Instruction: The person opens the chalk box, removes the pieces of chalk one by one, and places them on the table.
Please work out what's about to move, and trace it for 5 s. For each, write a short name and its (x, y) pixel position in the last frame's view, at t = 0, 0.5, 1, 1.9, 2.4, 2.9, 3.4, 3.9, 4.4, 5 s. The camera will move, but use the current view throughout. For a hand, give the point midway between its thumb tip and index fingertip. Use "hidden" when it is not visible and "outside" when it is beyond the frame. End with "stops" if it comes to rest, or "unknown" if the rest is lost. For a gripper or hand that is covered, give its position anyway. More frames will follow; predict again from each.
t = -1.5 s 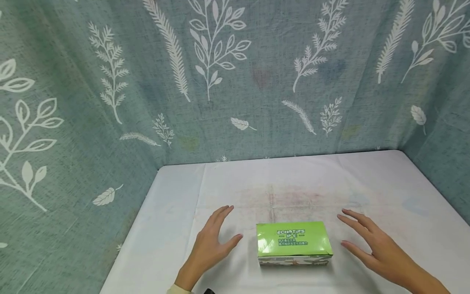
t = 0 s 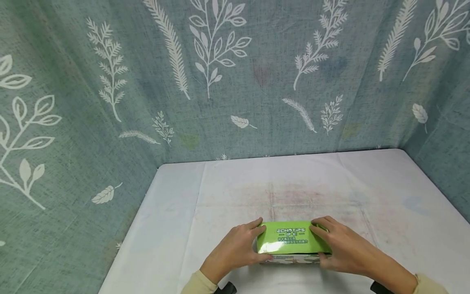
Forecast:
left hand: (261, 242) (261, 238) (253, 237) (258, 230) (255, 226) (245, 226) (256, 239) (258, 234) stops
right hand: (305, 240) (307, 239) (312, 237) (308, 233) (304, 232) (318, 225) (323, 239) (316, 237) (308, 246) (307, 245)

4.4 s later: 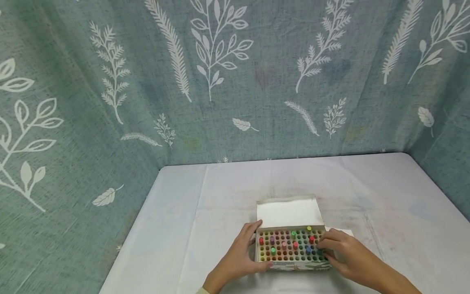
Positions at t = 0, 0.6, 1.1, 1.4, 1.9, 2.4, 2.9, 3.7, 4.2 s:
teal chalk stick: (319, 251) (319, 250) (319, 250) (320, 248) (324, 242) (335, 225) (341, 213) (347, 201) (346, 199)
right hand: (310, 252) (309, 251) (311, 251) (307, 251) (317, 238) (336, 222) (346, 211) (352, 201) (348, 199)

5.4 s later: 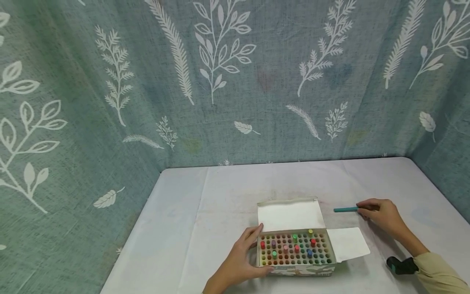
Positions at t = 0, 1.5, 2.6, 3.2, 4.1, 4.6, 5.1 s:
right hand: (348, 207) (349, 205) (332, 214) (320, 225) (304, 241) (302, 246) (302, 245)

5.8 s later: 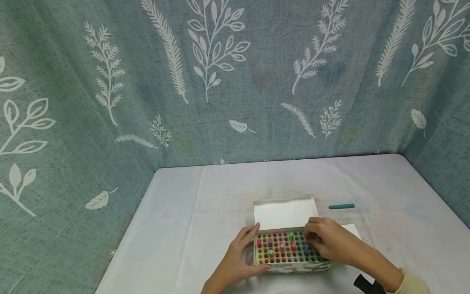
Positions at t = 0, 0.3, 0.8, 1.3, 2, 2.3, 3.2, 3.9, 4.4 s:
red chalk stick: (311, 238) (312, 236) (318, 231) (325, 223) (334, 214) (336, 210) (341, 206) (344, 207) (345, 213)
right hand: (297, 241) (300, 234) (309, 230) (321, 221) (335, 209) (337, 207) (341, 202) (345, 203) (345, 207)

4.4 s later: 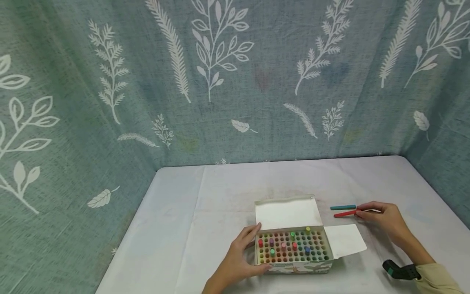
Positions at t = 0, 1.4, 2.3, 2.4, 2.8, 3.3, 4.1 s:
right hand: (346, 208) (347, 207) (341, 208) (340, 208) (330, 215) (318, 223) (299, 232)

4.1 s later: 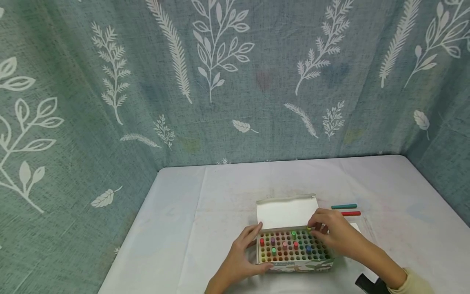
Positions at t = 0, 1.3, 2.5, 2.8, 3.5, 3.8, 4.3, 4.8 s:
yellow chalk stick: (309, 229) hidden (312, 224) (316, 220) (328, 211) (335, 209) (342, 209) (347, 210)
right hand: (300, 231) (296, 229) (298, 222) (307, 215) (329, 206) (336, 205) (345, 203) (351, 203)

